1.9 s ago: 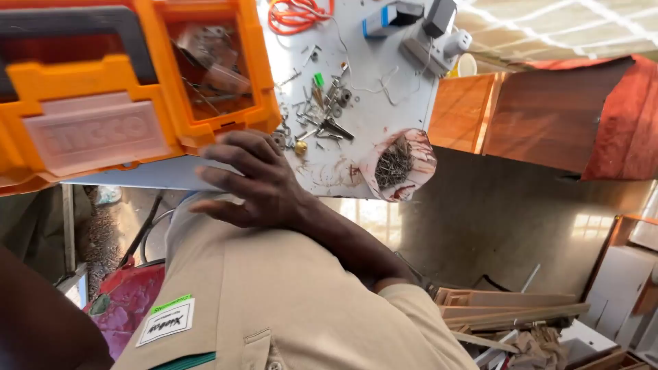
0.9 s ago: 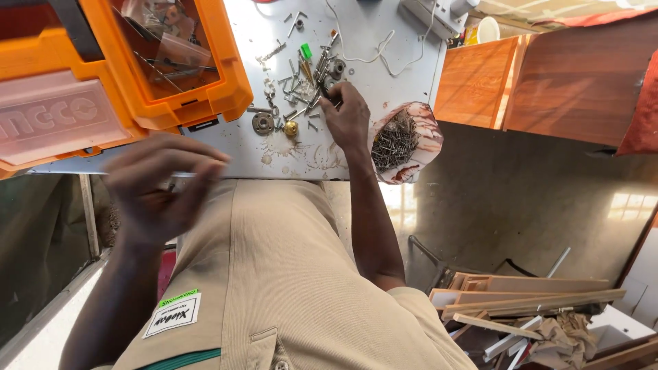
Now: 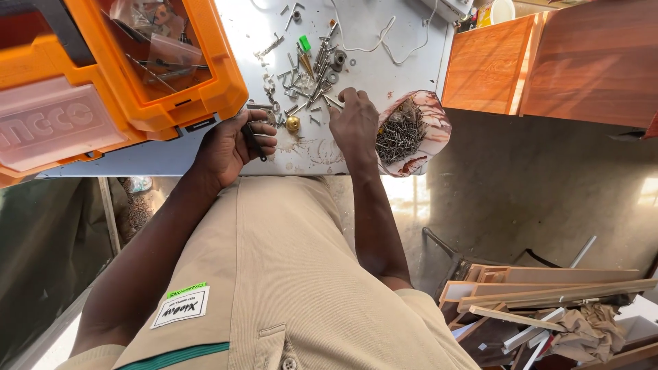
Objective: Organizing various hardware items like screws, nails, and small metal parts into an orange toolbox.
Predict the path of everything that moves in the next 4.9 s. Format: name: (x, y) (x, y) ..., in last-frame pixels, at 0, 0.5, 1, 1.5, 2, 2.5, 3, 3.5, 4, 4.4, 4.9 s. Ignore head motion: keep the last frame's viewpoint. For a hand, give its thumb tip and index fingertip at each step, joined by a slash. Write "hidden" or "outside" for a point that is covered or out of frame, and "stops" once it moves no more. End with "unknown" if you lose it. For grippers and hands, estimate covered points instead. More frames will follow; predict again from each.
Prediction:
flat black metal tool: (254, 142) (244, 141) (222, 151) (186, 165) (174, 171) (183, 168) (193, 164) (162, 174) (181, 157) (205, 148) (203, 151)
long steel drill bit: (322, 68) (322, 68) (322, 68) (322, 68) (316, 81) (324, 78) (240, 84) (170, 52) stops
bunch of short steel bits: hidden hidden hidden hidden hidden hidden hidden hidden (290, 62) (317, 54) (311, 60)
left hand: (246, 111)/(263, 114) (242, 118)/(255, 110) (244, 128)/(253, 115) (226, 130)/(238, 116) (222, 129)/(231, 116) (225, 129)/(232, 119) (224, 131)/(239, 121) (206, 138)/(222, 124) (211, 129)/(227, 121) (227, 123)/(238, 118) (224, 122)/(234, 118)
right hand: (332, 111)/(340, 102) (330, 99)/(334, 97) (309, 87)/(313, 95) (306, 87)/(311, 100) (311, 97)/(312, 101) (309, 97)/(324, 75) (201, 45)/(210, 56) (146, 39)/(145, 35) (304, 24)/(303, 26) (312, 61)/(315, 70) (312, 73)/(314, 69)

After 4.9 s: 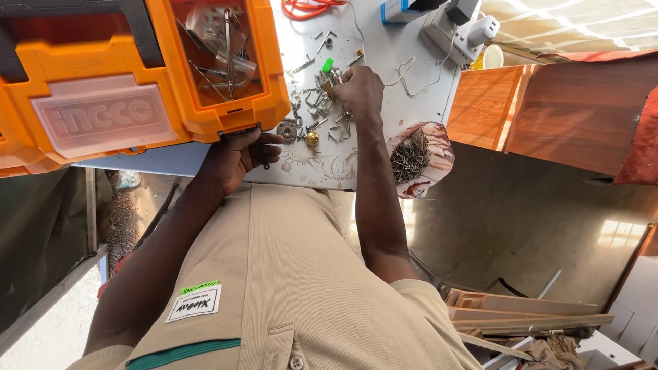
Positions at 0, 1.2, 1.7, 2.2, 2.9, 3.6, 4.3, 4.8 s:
bunch of short steel bits: (338, 79) (354, 109) (350, 82) (345, 88) (329, 90) (234, 40) (217, 35) (217, 35)
left hand: (261, 128)/(269, 125) (264, 134)/(278, 128) (260, 133)/(273, 127) (260, 133)/(269, 128) (257, 134)/(270, 127) (248, 138)/(261, 129) (264, 141)/(270, 125) (263, 141)/(269, 130)
right hand: (338, 91)/(340, 87) (361, 92)/(360, 86) (344, 90)/(345, 94) (342, 64)/(337, 80) (320, 94)/(321, 94) (223, 58)/(220, 8) (313, 137)/(322, 127) (320, 132)/(323, 126)

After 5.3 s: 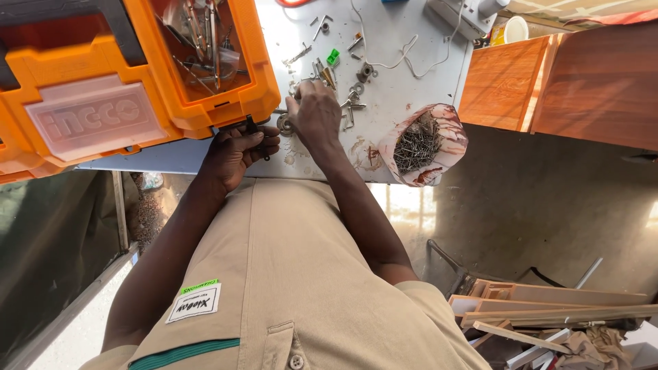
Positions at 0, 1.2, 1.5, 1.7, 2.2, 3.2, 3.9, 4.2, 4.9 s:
flat black metal tool: (257, 139) (268, 131) (271, 140) (268, 144) (272, 142) (270, 144) (252, 150) (254, 151) (247, 156)
brass step drill bit: (328, 76) (285, 119) (274, 130) (272, 136) (275, 134) (281, 129) (295, 119) (307, 94) (235, 57)
slim silver bit: (299, 54) (299, 54) (299, 54) (294, 54) (287, 122) hidden hidden (308, 76) (217, 29)
left hand: (262, 135)/(268, 123) (256, 104)/(283, 109) (273, 116)/(283, 119) (271, 122)/(276, 121) (274, 121)/(278, 111) (265, 117)/(278, 110) (258, 126)/(273, 120) (254, 132)/(268, 127) (243, 157)/(255, 131)
right hand: (288, 102)/(297, 103) (296, 99)/(303, 100) (305, 63)/(306, 47) (301, 58)/(303, 54) (269, 126)/(274, 125) (273, 131)/(271, 134) (292, 122)/(287, 124) (292, 99)/(284, 94) (206, 61)/(206, 55)

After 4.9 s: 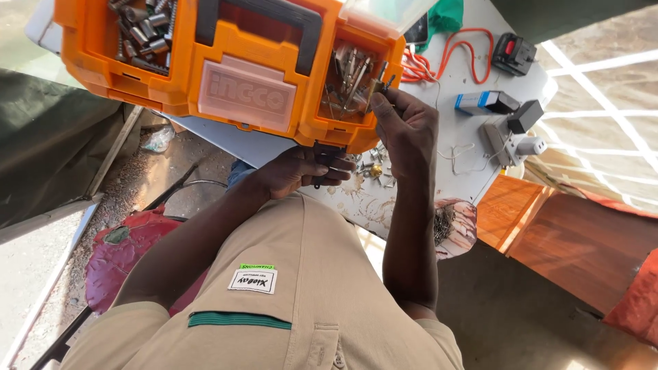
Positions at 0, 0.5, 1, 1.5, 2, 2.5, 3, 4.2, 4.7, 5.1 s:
flat black metal tool: (321, 170) (325, 173) (352, 134) (366, 74) (362, 78) (362, 78) (362, 78) hidden hidden hidden
brass step drill bit: (374, 98) (351, 98) stops
small metal ring: hidden hidden hidden (429, 175) (408, 182) hidden hidden hidden hidden hidden
short steel rod: hidden hidden hidden hidden hidden (422, 175) (411, 172) (414, 139) hidden hidden
left hand: (331, 169)/(348, 154) (336, 175)/(351, 167) (380, 115)/(376, 116) (381, 86)/(382, 80) (400, 121)/(397, 128) (375, 194)/(381, 186) (341, 164)/(349, 164) (344, 157)/(352, 158) (332, 151)/(342, 152) (336, 154)/(345, 157)
right hand: (374, 94)/(368, 89) (372, 96)/(370, 98) (409, 130)/(397, 136) (442, 176)/(431, 179) (448, 180)/(418, 160) (421, 182)/(382, 163) (408, 181)/(410, 173) (410, 157)/(417, 143) (410, 131)/(410, 131) (421, 149)/(430, 146)

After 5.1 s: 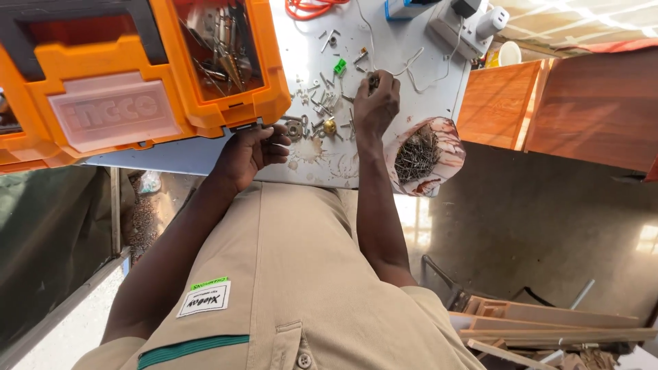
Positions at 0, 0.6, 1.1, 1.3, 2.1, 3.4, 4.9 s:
round metal fitting: (373, 80) (338, 89) (374, 97) (396, 96) hidden (303, 147) (302, 159)
small silver hex key: hidden (348, 125) (348, 125) (348, 125) (348, 125) (348, 125) (335, 114)
left hand: (270, 130)/(284, 129) (260, 132)/(270, 125) (261, 135)/(269, 125) (266, 135)/(273, 127) (285, 130)/(286, 111) (310, 159)/(321, 133) (317, 175)/(321, 146)
right hand: (365, 84)/(373, 77) (347, 95)/(340, 71) (381, 100)/(375, 79) (404, 101)/(402, 81) (368, 118)/(374, 110) (354, 136)/(355, 130) (349, 126)/(345, 119)

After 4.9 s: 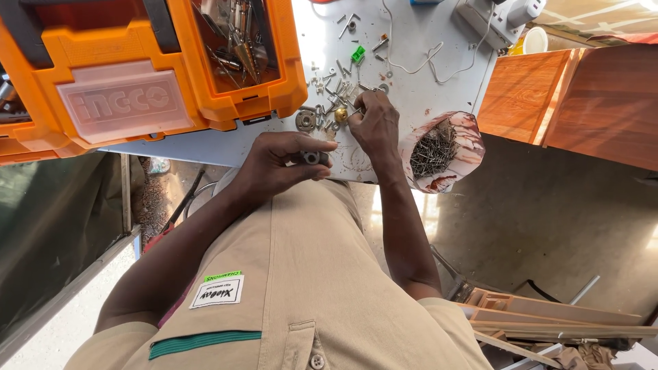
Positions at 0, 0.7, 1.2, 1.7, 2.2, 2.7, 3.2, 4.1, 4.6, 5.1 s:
round metal fitting: (313, 157) (306, 162) (303, 164) (304, 167) (309, 167) (308, 163) (311, 165) (319, 153) (297, 140) (285, 130)
small silver hex key: (347, 104) (371, 111) (347, 126) (316, 160) (318, 169) (318, 163) (332, 169) (359, 162) (378, 115) hidden
left hand: (328, 173)/(333, 144) (328, 163)/(314, 149) (325, 161)/(300, 156) (322, 157)/(301, 158) (313, 162)/(302, 159) (312, 153)/(301, 157) (323, 151)/(304, 161) (327, 153)/(322, 144) (319, 143)/(318, 135) (283, 134)/(289, 120)
right hand: (362, 118)/(358, 110) (386, 113)/(380, 95) (369, 120)/(358, 111) (333, 158)/(325, 156) (333, 164)/(315, 165) (321, 162)/(318, 156) (332, 172)/(324, 158) (355, 162)/(355, 186) (380, 122)/(376, 130) (360, 110)/(370, 97)

